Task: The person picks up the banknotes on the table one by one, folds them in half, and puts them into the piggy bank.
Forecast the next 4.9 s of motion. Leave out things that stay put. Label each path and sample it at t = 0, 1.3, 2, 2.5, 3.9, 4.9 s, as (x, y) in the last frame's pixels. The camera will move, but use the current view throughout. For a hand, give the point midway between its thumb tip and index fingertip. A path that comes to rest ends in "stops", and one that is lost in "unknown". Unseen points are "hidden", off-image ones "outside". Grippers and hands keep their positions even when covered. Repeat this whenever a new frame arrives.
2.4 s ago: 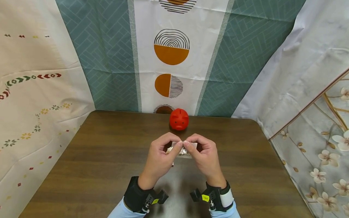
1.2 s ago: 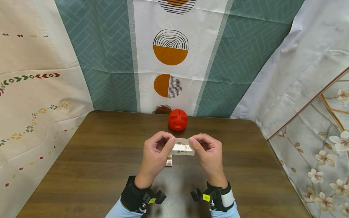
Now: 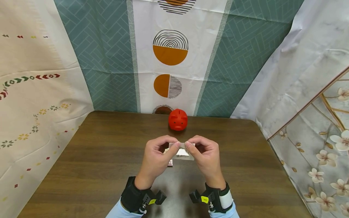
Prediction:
folded pale banknote: (182, 151) (187, 141) (185, 139) (184, 147) stops
right hand: (185, 144) (194, 138) (186, 146) (187, 148) (187, 146) (191, 144)

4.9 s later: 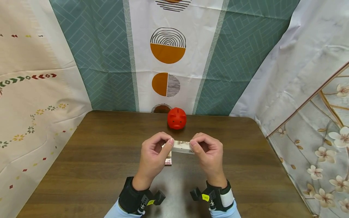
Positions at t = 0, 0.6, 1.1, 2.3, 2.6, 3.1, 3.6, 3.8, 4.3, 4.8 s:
left hand: (172, 142) (174, 141) (177, 144) (176, 144) (175, 144) (174, 143) (173, 143) (176, 145) (179, 149) (180, 149)
right hand: (189, 143) (188, 142) (186, 144) (186, 146) (187, 145) (189, 144) (190, 144) (188, 145) (184, 148) (182, 148)

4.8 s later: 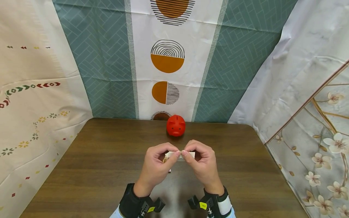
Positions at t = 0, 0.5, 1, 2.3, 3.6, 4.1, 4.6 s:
folded pale banknote: (181, 156) (182, 143) (181, 146) (180, 152) (181, 149) (182, 141) (179, 148)
left hand: (179, 154) (181, 149) (173, 144) (176, 149) (171, 147) (181, 149) (176, 147)
right hand: (181, 152) (182, 144) (182, 146) (181, 149) (188, 143) (182, 145) (180, 151)

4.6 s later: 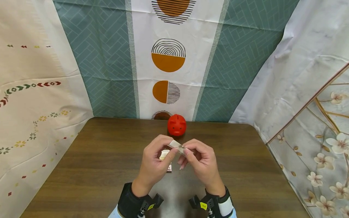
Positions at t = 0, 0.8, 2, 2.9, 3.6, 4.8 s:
folded pale banknote: (179, 148) (182, 154) (181, 150) (181, 139) (181, 154) (181, 152)
right hand: (181, 151) (182, 152) (187, 149) (183, 146) (181, 151) (187, 147)

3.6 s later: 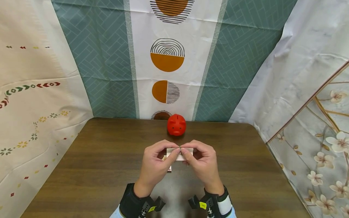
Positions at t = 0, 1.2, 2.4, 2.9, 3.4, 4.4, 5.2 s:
right hand: (180, 151) (186, 147) (185, 148) (181, 152) (183, 149) (184, 152) (180, 153)

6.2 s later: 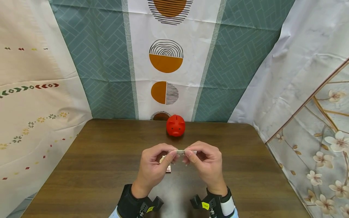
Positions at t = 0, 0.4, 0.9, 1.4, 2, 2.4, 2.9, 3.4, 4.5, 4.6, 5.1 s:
left hand: (175, 154) (173, 153) (172, 151) (175, 151) (177, 153) (178, 155) (175, 154) (171, 148) (172, 151) (172, 151) (174, 154)

